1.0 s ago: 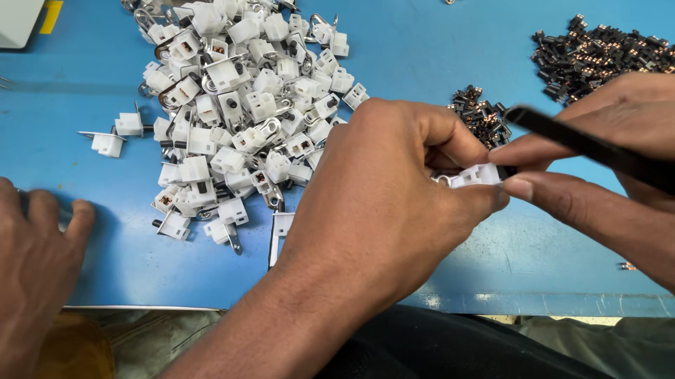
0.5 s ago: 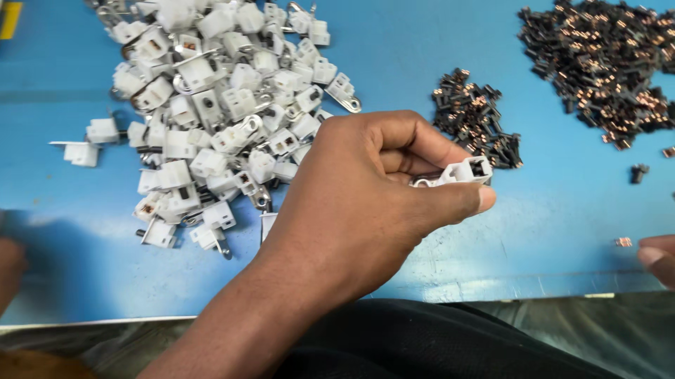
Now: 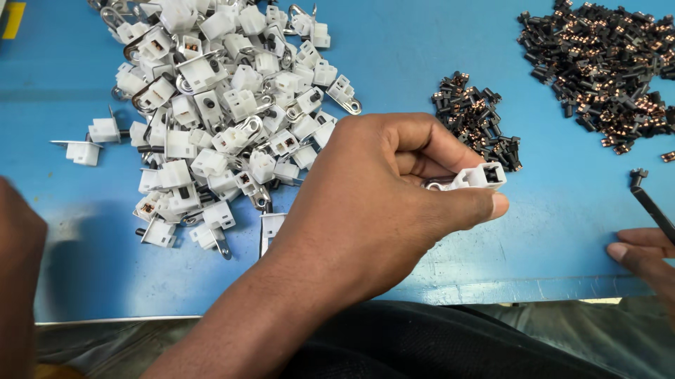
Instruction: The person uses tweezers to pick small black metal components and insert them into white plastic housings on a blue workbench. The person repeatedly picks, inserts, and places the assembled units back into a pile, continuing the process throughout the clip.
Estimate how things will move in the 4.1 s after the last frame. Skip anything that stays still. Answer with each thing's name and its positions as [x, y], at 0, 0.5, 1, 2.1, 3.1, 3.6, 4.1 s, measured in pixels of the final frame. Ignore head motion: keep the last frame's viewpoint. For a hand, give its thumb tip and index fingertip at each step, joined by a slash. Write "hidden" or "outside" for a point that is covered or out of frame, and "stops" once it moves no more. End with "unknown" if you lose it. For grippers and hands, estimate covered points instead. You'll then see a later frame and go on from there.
white plastic housing with metal tab: [475, 178] [464, 134] [449, 120] [433, 139] [434, 139] [433, 133] [437, 132]
black tweezers: [656, 213] [648, 174] [623, 53] [527, 74] [573, 87] [523, 76] [576, 96]
left hand: [503, 204]/[474, 186] [488, 148]/[467, 143] [465, 128]/[452, 122] [453, 136]/[448, 125] [452, 155]/[431, 149] [453, 150]/[427, 143] [469, 144]/[449, 129]
right hand: [610, 250]/[623, 247] [535, 125]/[538, 116] [489, 108]/[499, 88] [487, 107]/[497, 142] [534, 39]/[504, 60] [575, 7]/[487, 56] [627, 68]/[591, 71]

